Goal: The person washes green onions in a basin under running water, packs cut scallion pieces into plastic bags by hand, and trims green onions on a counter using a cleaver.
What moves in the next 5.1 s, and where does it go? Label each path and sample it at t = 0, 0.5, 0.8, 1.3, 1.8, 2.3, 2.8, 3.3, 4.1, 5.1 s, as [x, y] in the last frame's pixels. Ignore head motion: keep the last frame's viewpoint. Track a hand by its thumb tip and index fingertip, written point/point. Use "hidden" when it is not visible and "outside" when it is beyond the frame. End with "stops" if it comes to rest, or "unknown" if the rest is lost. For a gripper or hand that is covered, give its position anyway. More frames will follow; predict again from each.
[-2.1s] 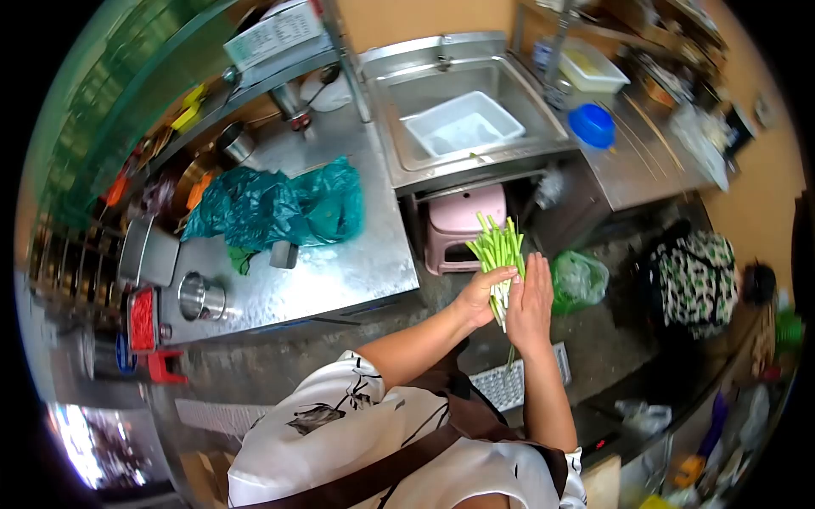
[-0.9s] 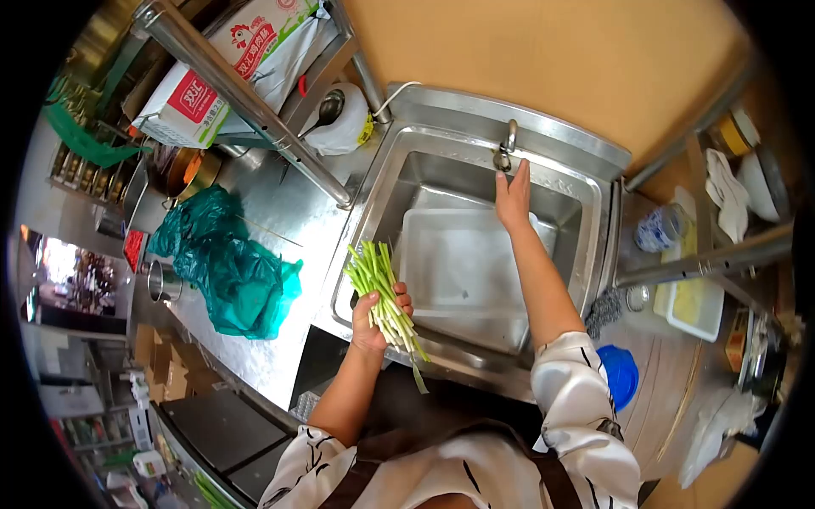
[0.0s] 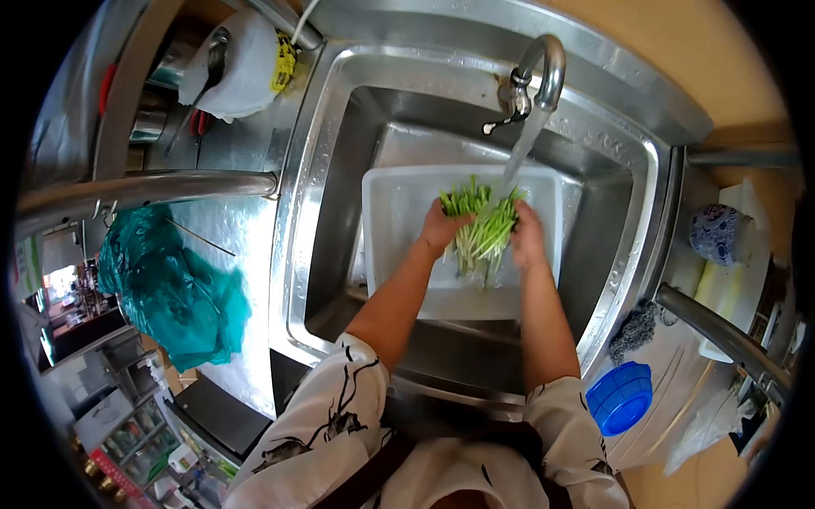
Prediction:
bunch of cut scallion pieces: [481, 227] [476, 231] [476, 231] [482, 237] [475, 240] [476, 241] [460, 233] [450, 238] [454, 234] [456, 235]
long thin scallion leaf: [488, 274] [488, 278] [487, 280] [509, 300] [596, 255] [643, 227] stops
left hand: [472, 217]/[456, 200] [435, 240]/[417, 230] [432, 239]/[422, 229] [449, 220]/[434, 203] [443, 262]/[439, 256] [449, 248]/[426, 213] [443, 233]/[426, 203] [437, 247]/[406, 214] [440, 255]/[414, 217] [446, 252]/[441, 219]
right hand: [517, 203]/[513, 200] [484, 286]/[497, 282] [481, 291]/[493, 289] [505, 326]/[511, 328] [597, 318]/[592, 315] [499, 243]/[528, 225] [480, 240]/[495, 218] [494, 239]/[517, 209] [494, 246]/[510, 212] [468, 246]/[484, 217]

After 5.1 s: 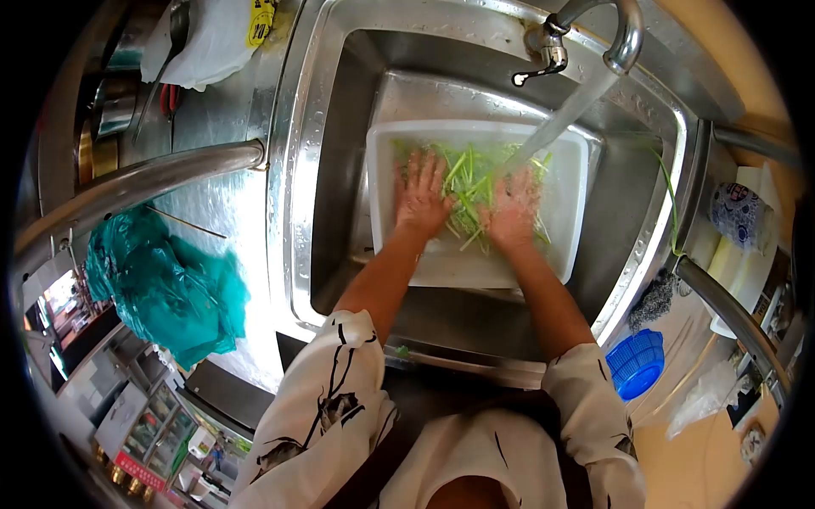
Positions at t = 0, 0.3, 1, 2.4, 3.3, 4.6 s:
bunch of cut scallion pieces: [470, 191] [473, 193] [487, 213] [471, 170] [454, 188] [372, 230]
chrome faucet handle: [534, 73] [534, 73] [548, 60] [557, 61] stops
left hand: [459, 209]/[451, 173] [460, 215]/[448, 183] [427, 174]/[424, 153] [459, 204]/[447, 164] [484, 199]/[471, 180] [388, 238]/[387, 227]
right hand: [484, 203]/[501, 171] [482, 223]/[477, 193] [568, 66]/[549, 55] [489, 200]/[508, 164] [515, 184]/[469, 173] [406, 257]/[419, 211]

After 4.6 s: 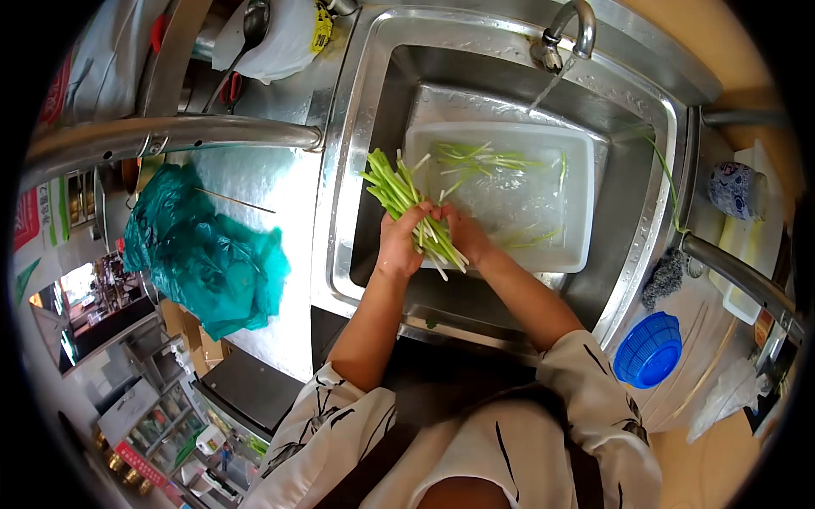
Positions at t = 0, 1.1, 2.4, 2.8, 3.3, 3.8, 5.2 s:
bunch of cut scallion pieces: [409, 210] [428, 217] [416, 216] [416, 226] [400, 238] [394, 234] [393, 227]
left hand: [425, 206]/[424, 199] [444, 215]/[441, 209] [424, 214]/[433, 203] [420, 219]/[428, 209] [406, 234]/[416, 221] [396, 230]/[408, 215] [398, 231]/[408, 209]
right hand: [437, 243]/[449, 203] [461, 203]/[463, 187] [528, 206]/[525, 197] [543, 228]/[536, 220] [518, 217]/[515, 199] [514, 207]/[513, 197] [463, 174]/[461, 168]

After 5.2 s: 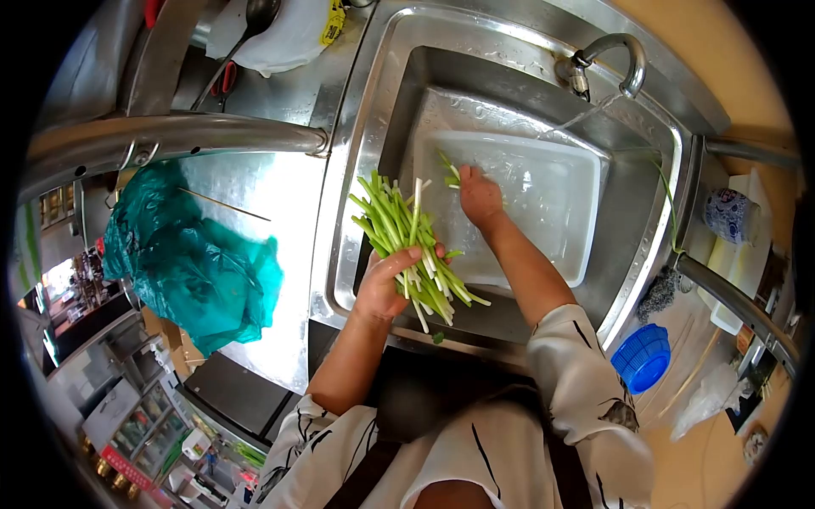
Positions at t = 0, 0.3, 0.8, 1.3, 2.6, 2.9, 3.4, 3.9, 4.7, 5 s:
bunch of cut scallion pieces: [410, 247] [418, 236] [546, 239] [470, 231] hidden [514, 252] [527, 218] hidden hidden hidden
left hand: [417, 252]/[425, 226] [436, 252]/[437, 224] [564, 296]/[574, 231] [492, 247]/[493, 220] [651, 504]/[711, 417] [537, 276]/[533, 239] [511, 228]/[522, 218] [536, 402]/[545, 395] [488, 491]/[496, 484] [482, 497]/[491, 489]
right hand: [468, 184]/[466, 178] [473, 206]/[468, 199] [637, 279]/[562, 201] [499, 229]/[491, 204] unknown

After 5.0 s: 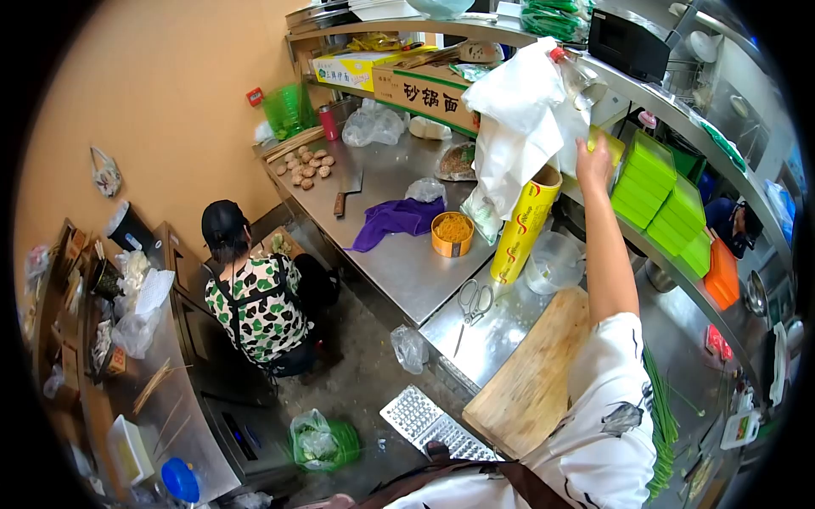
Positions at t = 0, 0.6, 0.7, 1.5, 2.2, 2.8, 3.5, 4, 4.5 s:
bunch of cut scallion pieces: hidden [183, 496] [188, 492] [367, 429] outside hidden hidden hidden hidden
small clear plastic bag: hidden [508, 147] [501, 148] [401, 440] outside hidden hidden hidden hidden
left hand: [281, 463]/[279, 455] [178, 487]/[174, 475] [172, 489]/[168, 474] [365, 429]/[386, 412] outside unknown
right hand: [578, 142]/[598, 136] [498, 134]/[498, 132] [496, 151]/[496, 149] [387, 479]/[394, 457] outside unknown

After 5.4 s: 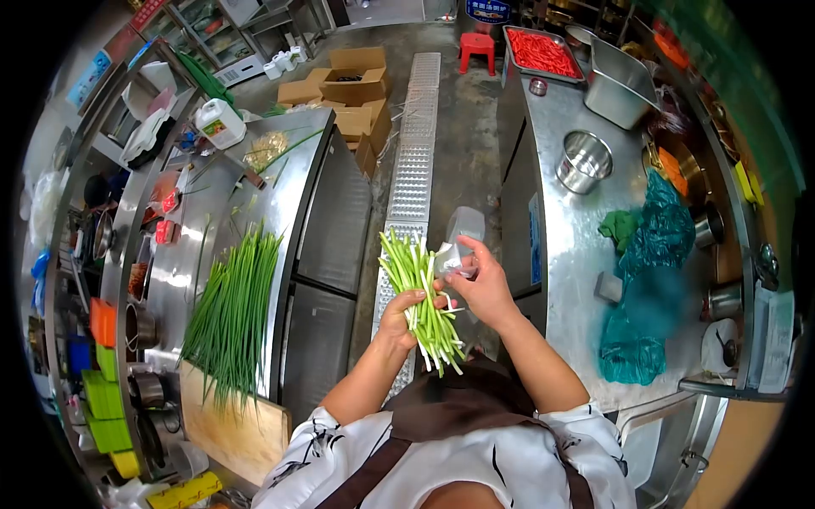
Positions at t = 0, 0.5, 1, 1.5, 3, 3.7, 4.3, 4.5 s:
bunch of cut scallion pieces: [419, 299] [391, 213] [325, 173] [223, 156] [263, 178] [255, 180] [266, 181] [257, 184]
small clear plastic bag: [458, 244] [443, 176] [369, 137] [267, 142] [263, 168] [244, 180] [259, 189] [246, 197]
left hand: [423, 294]/[438, 283] [390, 208]/[402, 199] [316, 164]/[324, 158] [211, 154]/[218, 140] [271, 174]/[265, 177] [263, 180]/[255, 183] [272, 190]/[259, 191] [263, 191]/[255, 194]
right hand: [453, 278]/[461, 241] [484, 156]/[486, 145] [410, 113]/[403, 116] [298, 130]/[292, 138] [259, 146]/[258, 149] [245, 149]/[237, 150] [256, 147]/[253, 149] [253, 140]/[246, 143]

